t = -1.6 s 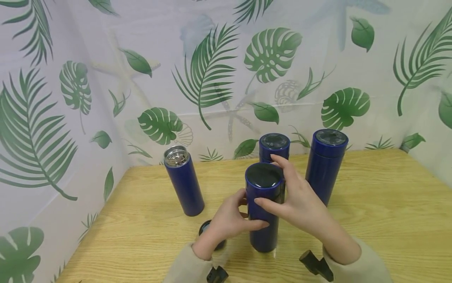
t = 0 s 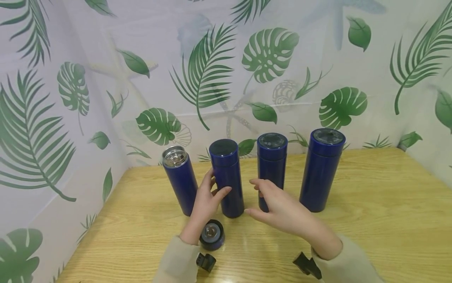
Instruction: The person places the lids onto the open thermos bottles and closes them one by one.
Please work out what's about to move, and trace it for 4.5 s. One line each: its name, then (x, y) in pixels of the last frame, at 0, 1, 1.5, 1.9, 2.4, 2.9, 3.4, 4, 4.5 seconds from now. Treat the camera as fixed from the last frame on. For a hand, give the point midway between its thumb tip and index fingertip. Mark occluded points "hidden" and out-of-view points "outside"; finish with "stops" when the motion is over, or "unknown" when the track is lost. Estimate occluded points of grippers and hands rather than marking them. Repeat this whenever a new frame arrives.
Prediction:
blue steel thermos bottle: (182, 182) (182, 182) (182, 182) (182, 182) (182, 182) (184, 182) (191, 194) (223, 213) (245, 211)
round blue thermos lid: (211, 234) (211, 234) (211, 234) (208, 235) (211, 232) (222, 221) (240, 200) (263, 179) (277, 170)
left hand: (231, 171) (215, 190) (194, 194) (182, 184) (184, 170) (194, 172) (201, 182) (230, 199) (251, 198)
right hand: (253, 190) (235, 206) (219, 218) (218, 227) (221, 222) (229, 214) (245, 193) (266, 176) (278, 165)

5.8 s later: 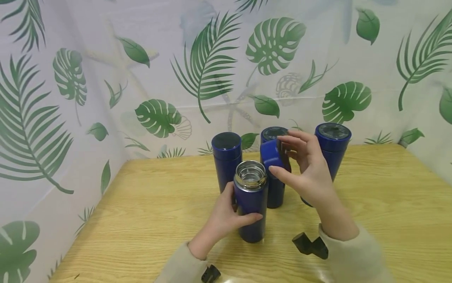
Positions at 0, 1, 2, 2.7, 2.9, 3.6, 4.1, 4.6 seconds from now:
blue steel thermos bottle: (251, 204) (258, 212) stops
round blue thermos lid: (274, 159) (258, 173) (259, 175) stops
left hand: (258, 194) (264, 199) stops
right hand: (283, 152) (260, 173) (257, 172) (257, 173) (259, 170) (263, 167) (259, 168) (263, 165)

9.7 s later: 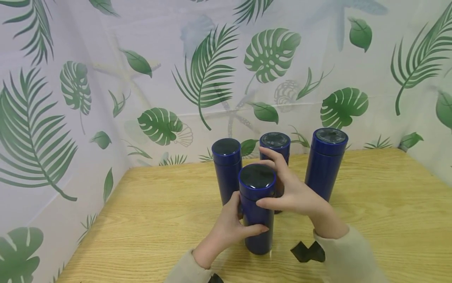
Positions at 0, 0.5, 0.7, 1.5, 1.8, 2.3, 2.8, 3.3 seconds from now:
blue steel thermos bottle: (258, 218) (258, 218) (258, 218) (257, 218) (258, 220) (231, 218) (197, 198) (191, 190)
round blue thermos lid: (257, 181) (256, 181) (257, 181) (255, 182) (256, 183) (225, 183) (188, 166) (181, 159)
left hand: (264, 203) (264, 203) (264, 202) (264, 203) (265, 202) (240, 202) (207, 184) (200, 177)
right hand: (263, 170) (261, 171) (260, 171) (260, 172) (259, 173) (256, 176) stops

